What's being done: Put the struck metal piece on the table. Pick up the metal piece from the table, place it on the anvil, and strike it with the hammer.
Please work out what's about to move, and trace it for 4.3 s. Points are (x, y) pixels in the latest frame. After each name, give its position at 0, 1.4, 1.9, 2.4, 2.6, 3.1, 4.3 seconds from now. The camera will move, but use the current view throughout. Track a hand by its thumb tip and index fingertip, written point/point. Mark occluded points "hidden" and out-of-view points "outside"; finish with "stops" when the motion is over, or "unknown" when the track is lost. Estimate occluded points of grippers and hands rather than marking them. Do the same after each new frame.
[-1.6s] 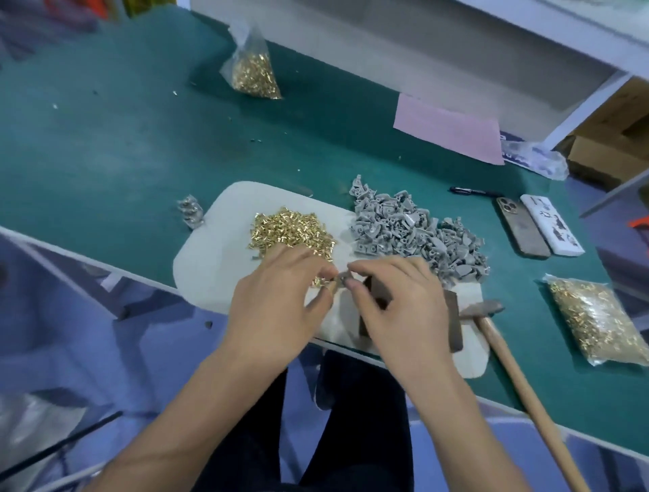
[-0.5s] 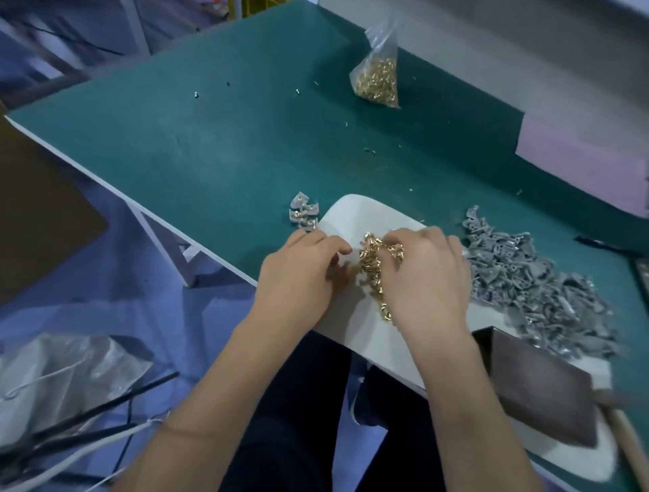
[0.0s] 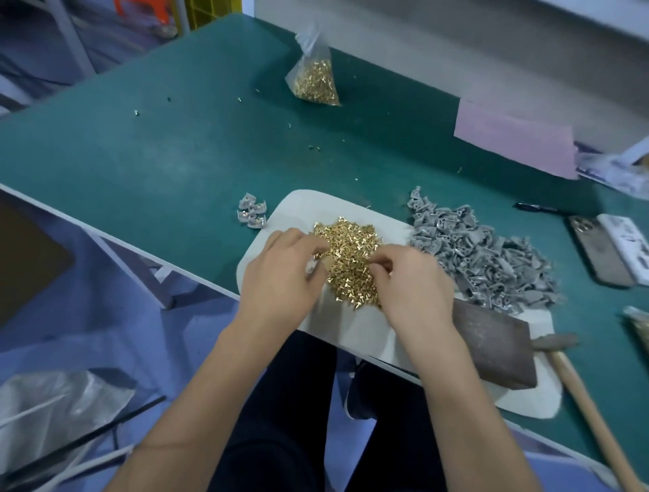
wooden-handled hammer: (590, 414) (590, 414) (590, 414) (590, 414) (590, 414) (590, 414) (631, 460)
small gray metal piece: hidden hidden (511, 342) (500, 341) (503, 341) (495, 341) (509, 345)
left hand: (326, 257)/(328, 247) (437, 262)/(436, 263) (508, 348)/(507, 324) (486, 330)/(491, 318) (487, 334)/(497, 309) (493, 336)/(492, 324) (492, 333)/(487, 328)
right hand: (377, 261)/(371, 260) (500, 297)/(503, 301) (523, 331)/(536, 314) (527, 335)/(535, 333) (512, 333)/(513, 333) (493, 331)/(492, 333) (569, 398)/(581, 396)

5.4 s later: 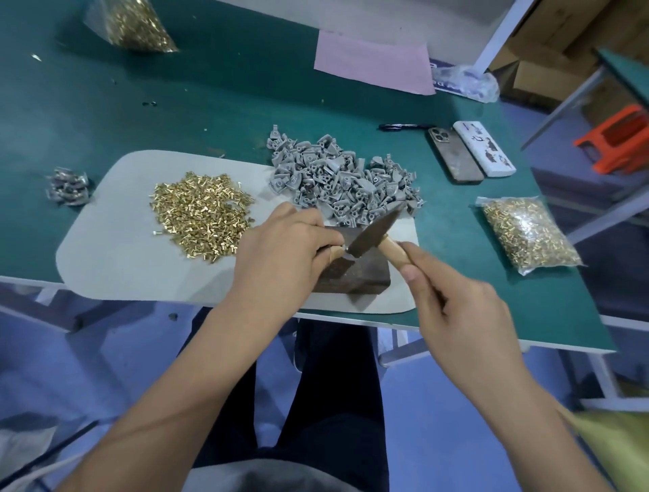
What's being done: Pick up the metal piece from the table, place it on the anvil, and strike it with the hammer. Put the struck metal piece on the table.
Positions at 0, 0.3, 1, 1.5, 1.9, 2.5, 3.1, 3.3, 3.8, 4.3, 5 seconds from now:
wooden-handled hammer: (461, 314) (471, 312) (458, 329) stops
small gray metal piece: (344, 252) (348, 254) (308, 245) (117, 239) (65, 216) (66, 189) stops
left hand: (345, 245)/(343, 242) (345, 245)/(344, 240) (294, 249)/(296, 245) (89, 246)/(90, 241) (38, 221)/(41, 217) (90, 213)/(87, 205) (204, 237)/(206, 235) (205, 239)/(207, 237) (264, 232)/(269, 227) (313, 194)/(312, 182) (313, 207)/(315, 199)
right hand: (415, 264)/(405, 240) (415, 266)/(406, 237) (320, 246)/(317, 239) (117, 232)/(114, 238) (60, 204)/(66, 208) (107, 186)/(109, 190) (257, 244)/(251, 227) (258, 244)/(249, 230) (315, 202)/(306, 199) (359, 214)/(355, 207) (353, 215)/(348, 209)

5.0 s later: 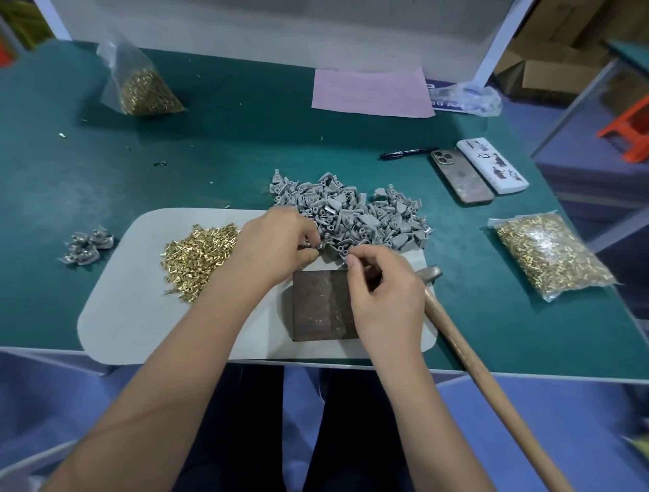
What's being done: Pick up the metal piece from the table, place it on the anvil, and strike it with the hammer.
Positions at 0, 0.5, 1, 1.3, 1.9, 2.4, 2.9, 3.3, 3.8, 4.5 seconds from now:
wooden-handled hammer: (481, 373) (481, 373) (481, 373) (481, 373) (481, 373) (481, 373) (512, 380) (470, 383) (466, 366) (503, 403)
small gray metal piece: (315, 246) (323, 230) (338, 301) (332, 297) (331, 299) (330, 299) (339, 300) stops
left hand: (317, 250)/(318, 241) (328, 239)/(332, 233) (341, 287)/(328, 287) (324, 302)/(334, 281) (327, 306)/(330, 298) (326, 301)/(326, 295) (331, 297)/(325, 298) (333, 295)/(326, 294) (335, 295)/(330, 294) (334, 294)/(332, 290)
right hand: (355, 259)/(350, 253) (357, 260)/(350, 251) (369, 291)/(366, 286) (344, 297)/(339, 291) (337, 292)/(333, 300) (336, 294)/(337, 301) (441, 297)/(450, 301) (397, 298)/(383, 267) (417, 275)/(406, 245) (449, 315)/(442, 280)

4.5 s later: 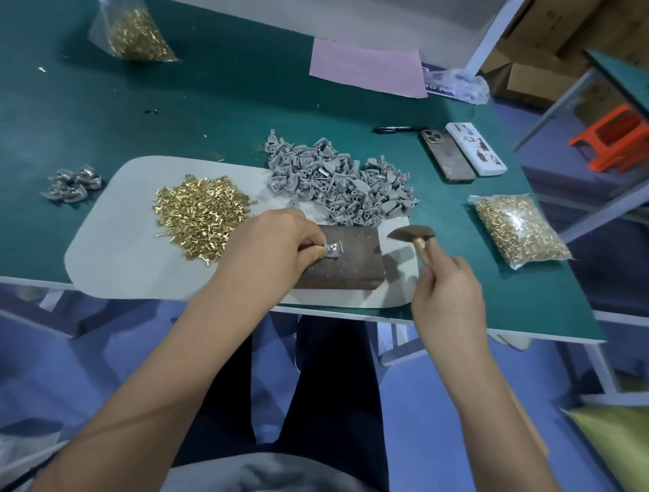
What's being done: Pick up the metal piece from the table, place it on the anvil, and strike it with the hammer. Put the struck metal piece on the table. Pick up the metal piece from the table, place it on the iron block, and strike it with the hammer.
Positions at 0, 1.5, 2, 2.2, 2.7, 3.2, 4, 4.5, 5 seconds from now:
wooden-handled hammer: (473, 335) (452, 329) stops
small gray metal piece: (333, 250) (63, 221) (69, 210) stops
small gray metal piece: hidden hidden hidden hidden hidden hidden (314, 173) (318, 209) (321, 246)
left hand: (326, 244)/(325, 240) (47, 220)/(49, 221) (50, 204)/(42, 208) (145, 216)/(140, 218) (196, 229)/(190, 231) (249, 202)/(247, 204) (319, 173)/(323, 167) (336, 235)/(315, 244) (314, 249)/(319, 241)
right hand: (429, 272)/(424, 242) (67, 209)/(77, 214) (94, 187)/(98, 185) (187, 210)/(193, 196) (223, 222)/(221, 220) (297, 184)/(298, 203) (351, 200)/(346, 188) (379, 224)/(380, 219) (337, 236)/(335, 231)

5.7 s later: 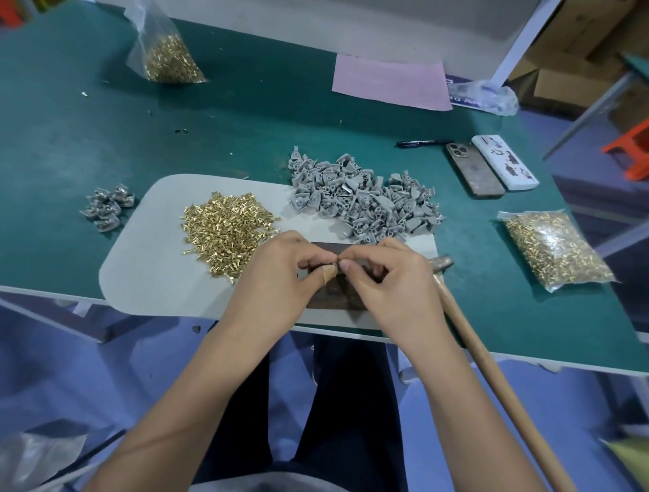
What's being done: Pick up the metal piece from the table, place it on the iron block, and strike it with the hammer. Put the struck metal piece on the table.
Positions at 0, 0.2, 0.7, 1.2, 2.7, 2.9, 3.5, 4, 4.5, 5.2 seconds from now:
wooden-handled hammer: (481, 357) (481, 357) (481, 357) (481, 357) (512, 330) (526, 325) (519, 348) (480, 332) (447, 319) (447, 319)
small gray metal piece: (338, 267) (338, 267) (336, 266) (338, 266) (385, 270) (385, 268) (383, 269) (377, 270) (246, 254) (117, 236)
left hand: (336, 266)/(344, 259) (338, 266)/(346, 258) (332, 268)/(344, 260) (335, 267)/(337, 263) (380, 267)/(377, 262) (380, 264)/(376, 259) (382, 263)/(375, 255) (366, 268)/(369, 263) (237, 260)/(238, 250) (101, 237)/(103, 232)
right hand: (345, 260)/(336, 261) (346, 262)/(339, 267) (343, 255)/(338, 261) (344, 261)/(336, 258) (436, 259)/(428, 242) (464, 245)/(454, 228) (461, 272)/(462, 240) (393, 265)/(389, 253) (253, 254)/(244, 251) (115, 228)/(116, 232)

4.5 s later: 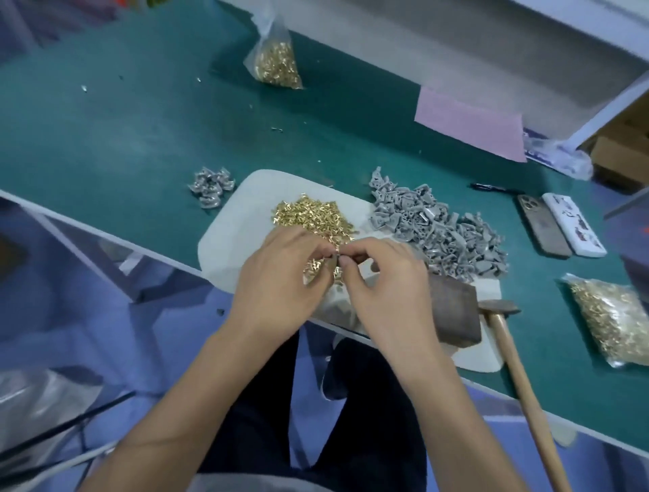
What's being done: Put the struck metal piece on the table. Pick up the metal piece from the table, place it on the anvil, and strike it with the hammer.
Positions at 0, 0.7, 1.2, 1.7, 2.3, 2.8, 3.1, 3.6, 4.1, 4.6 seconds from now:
small gray metal piece: (336, 260) (216, 215) (206, 194) stops
pile of gray metal pieces: (434, 228) (434, 228) (434, 228) (434, 228) (434, 228) (434, 228) (434, 228) (434, 228) (444, 230) (451, 230)
left hand: (330, 263)/(333, 255) (206, 213)/(206, 208) (201, 193)/(193, 198) (283, 240)/(290, 237) (321, 285)/(326, 266) (337, 268)/(340, 265) (339, 268)/(342, 265) (392, 222)/(388, 214) (411, 186)/(402, 189) (432, 218)/(422, 201)
right hand: (345, 262)/(339, 257) (219, 208)/(216, 211) (212, 188)/(206, 188) (332, 253)/(333, 248) (354, 278)/(352, 269) (362, 286)/(361, 281) (365, 279)/(362, 282) (427, 251)/(425, 237) (423, 245)/(420, 234) (451, 236)/(454, 221)

